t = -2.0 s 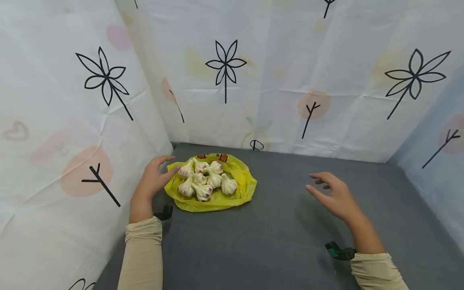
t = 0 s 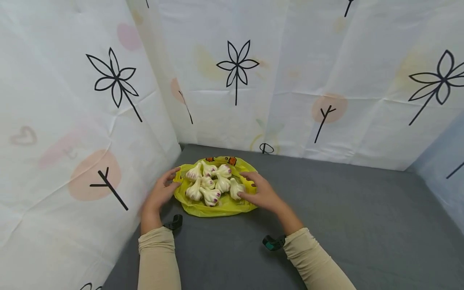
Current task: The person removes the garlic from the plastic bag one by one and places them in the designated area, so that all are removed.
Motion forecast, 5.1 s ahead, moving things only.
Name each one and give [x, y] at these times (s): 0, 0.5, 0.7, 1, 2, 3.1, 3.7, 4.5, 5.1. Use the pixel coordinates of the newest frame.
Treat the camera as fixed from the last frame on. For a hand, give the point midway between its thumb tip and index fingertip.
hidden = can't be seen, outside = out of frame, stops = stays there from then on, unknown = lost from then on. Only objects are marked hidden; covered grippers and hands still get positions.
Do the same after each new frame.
white garlic bulb: [237, 190] [237, 190] [237, 190] [237, 190] [238, 190] [254, 186] [267, 184] [283, 185] [301, 184]
right hand: [238, 184] [233, 186] [231, 187] [230, 189] [233, 187] [250, 184] [264, 182] [280, 182] [300, 182]

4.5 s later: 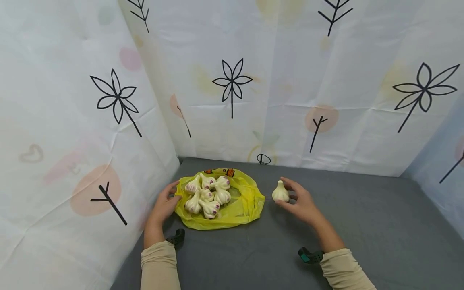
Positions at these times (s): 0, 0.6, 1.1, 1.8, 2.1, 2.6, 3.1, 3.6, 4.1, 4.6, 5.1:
white garlic bulb: [281, 193] [298, 192] [316, 188] [343, 189] [350, 190] [362, 194] [365, 198] [365, 199] [363, 197] stops
right hand: [277, 191] [297, 190] [315, 185] [343, 185] [351, 186] [363, 192] [367, 196] [368, 198] [366, 197] [369, 195] [368, 186]

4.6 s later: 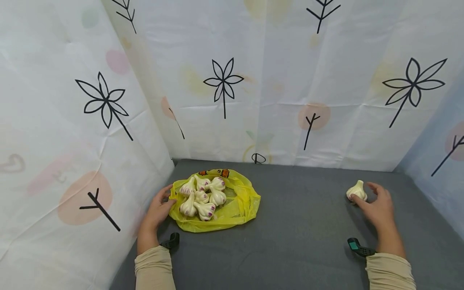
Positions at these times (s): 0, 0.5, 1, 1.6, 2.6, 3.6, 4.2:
right hand: [363, 190] [361, 182] [339, 171] [306, 169] [257, 173] [219, 193] [215, 196]

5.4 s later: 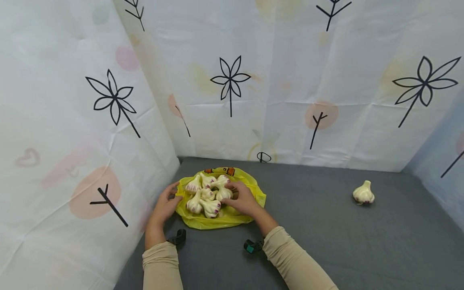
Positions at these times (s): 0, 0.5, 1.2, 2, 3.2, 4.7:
white garlic bulb: [225, 194] [229, 190] [245, 190] [266, 191] [314, 191] [337, 190]
right hand: [221, 194] [228, 190] [244, 190] [266, 191] [316, 191] [339, 190]

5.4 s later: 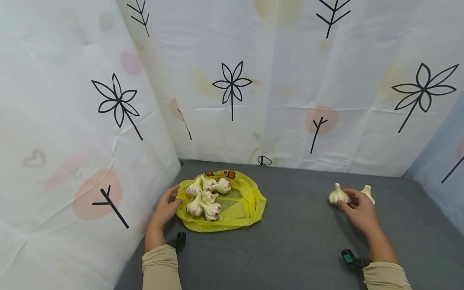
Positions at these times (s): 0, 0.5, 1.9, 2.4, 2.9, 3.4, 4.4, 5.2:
right hand: [342, 197] [341, 197] [297, 186] [275, 189] [253, 198] [236, 202] [214, 207] [210, 211]

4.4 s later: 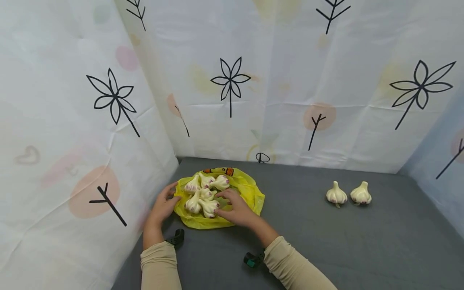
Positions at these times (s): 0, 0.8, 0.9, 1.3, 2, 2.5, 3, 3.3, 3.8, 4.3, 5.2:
purple-streaked garlic bulb: [210, 208] [209, 208] [209, 208] [212, 206] [234, 196] [253, 189] [271, 187] [284, 187] [300, 189] [308, 191] [310, 193]
right hand: [213, 205] [209, 208] [209, 208] [211, 206] [235, 196] [254, 190] [273, 188] [287, 188] [303, 189] [311, 192] [314, 193]

